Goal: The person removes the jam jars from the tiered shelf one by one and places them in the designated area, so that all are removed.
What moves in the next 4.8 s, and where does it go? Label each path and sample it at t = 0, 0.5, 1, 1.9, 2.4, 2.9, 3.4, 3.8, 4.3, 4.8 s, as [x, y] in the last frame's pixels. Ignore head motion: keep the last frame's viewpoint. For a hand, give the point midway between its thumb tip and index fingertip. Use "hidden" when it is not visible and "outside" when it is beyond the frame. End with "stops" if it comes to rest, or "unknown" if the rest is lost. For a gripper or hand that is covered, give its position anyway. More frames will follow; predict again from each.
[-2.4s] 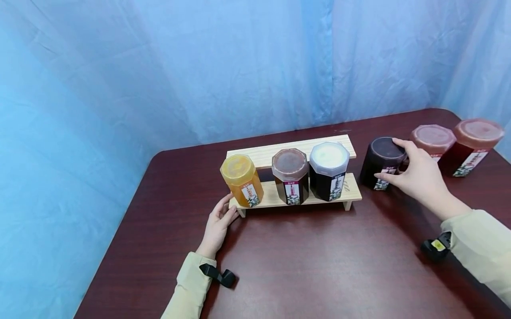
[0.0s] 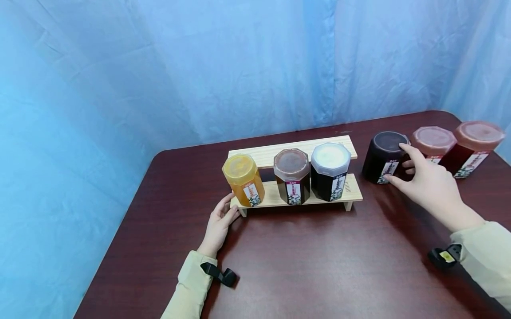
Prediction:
right hand: [394, 162] [390, 164] [377, 167] [352, 168] [342, 173] [339, 174] stops

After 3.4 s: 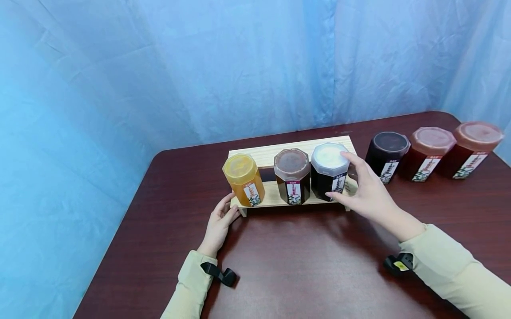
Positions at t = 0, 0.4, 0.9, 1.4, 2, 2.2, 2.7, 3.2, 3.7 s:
dark jam jar with white lid: [329, 172] [329, 172] [329, 172] [330, 172] [339, 174] [348, 174] [372, 175] [388, 177] [406, 183]
right hand: [338, 173] [337, 172] [338, 172] [337, 171] [347, 174] [356, 174] [382, 177] [399, 179] [415, 184]

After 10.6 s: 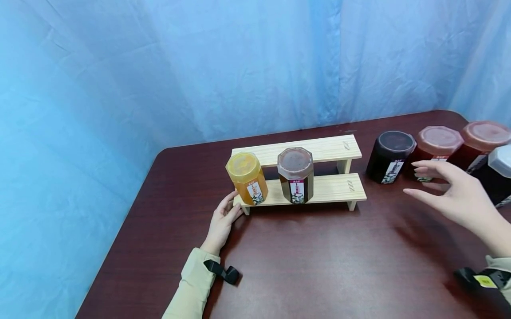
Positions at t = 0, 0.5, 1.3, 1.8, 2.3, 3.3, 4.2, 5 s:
right hand: [411, 179] [377, 180] [333, 169] [317, 171] [310, 172] [304, 174] [300, 174] [307, 179]

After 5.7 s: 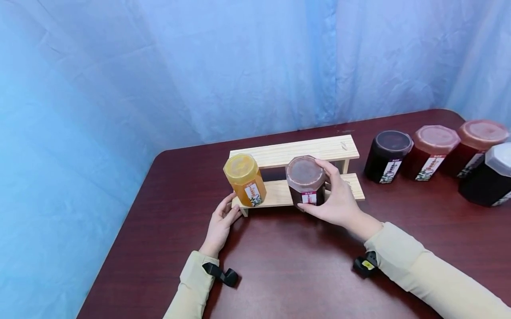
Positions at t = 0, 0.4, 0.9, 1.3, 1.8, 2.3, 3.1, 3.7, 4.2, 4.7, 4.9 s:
jam jar with brownish lid and magenta label: [306, 183] [330, 181] [357, 179] [376, 178] [389, 177] [399, 183] [411, 190] [422, 188] [434, 188] stops
right hand: [312, 183] [336, 182] [363, 178] [381, 176] [396, 174] [405, 180] [415, 183] [426, 181] [440, 182] [440, 181] [443, 179]

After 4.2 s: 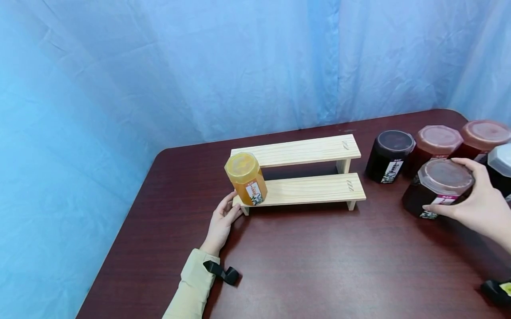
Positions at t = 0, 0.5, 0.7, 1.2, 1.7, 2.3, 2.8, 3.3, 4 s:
jam jar with brownish lid and magenta label: [436, 189] [436, 188] [436, 188] [442, 182] [447, 180] [450, 180] [450, 179] [451, 177] [452, 174]
right hand: [442, 182] [441, 181] [445, 179] [458, 176] stops

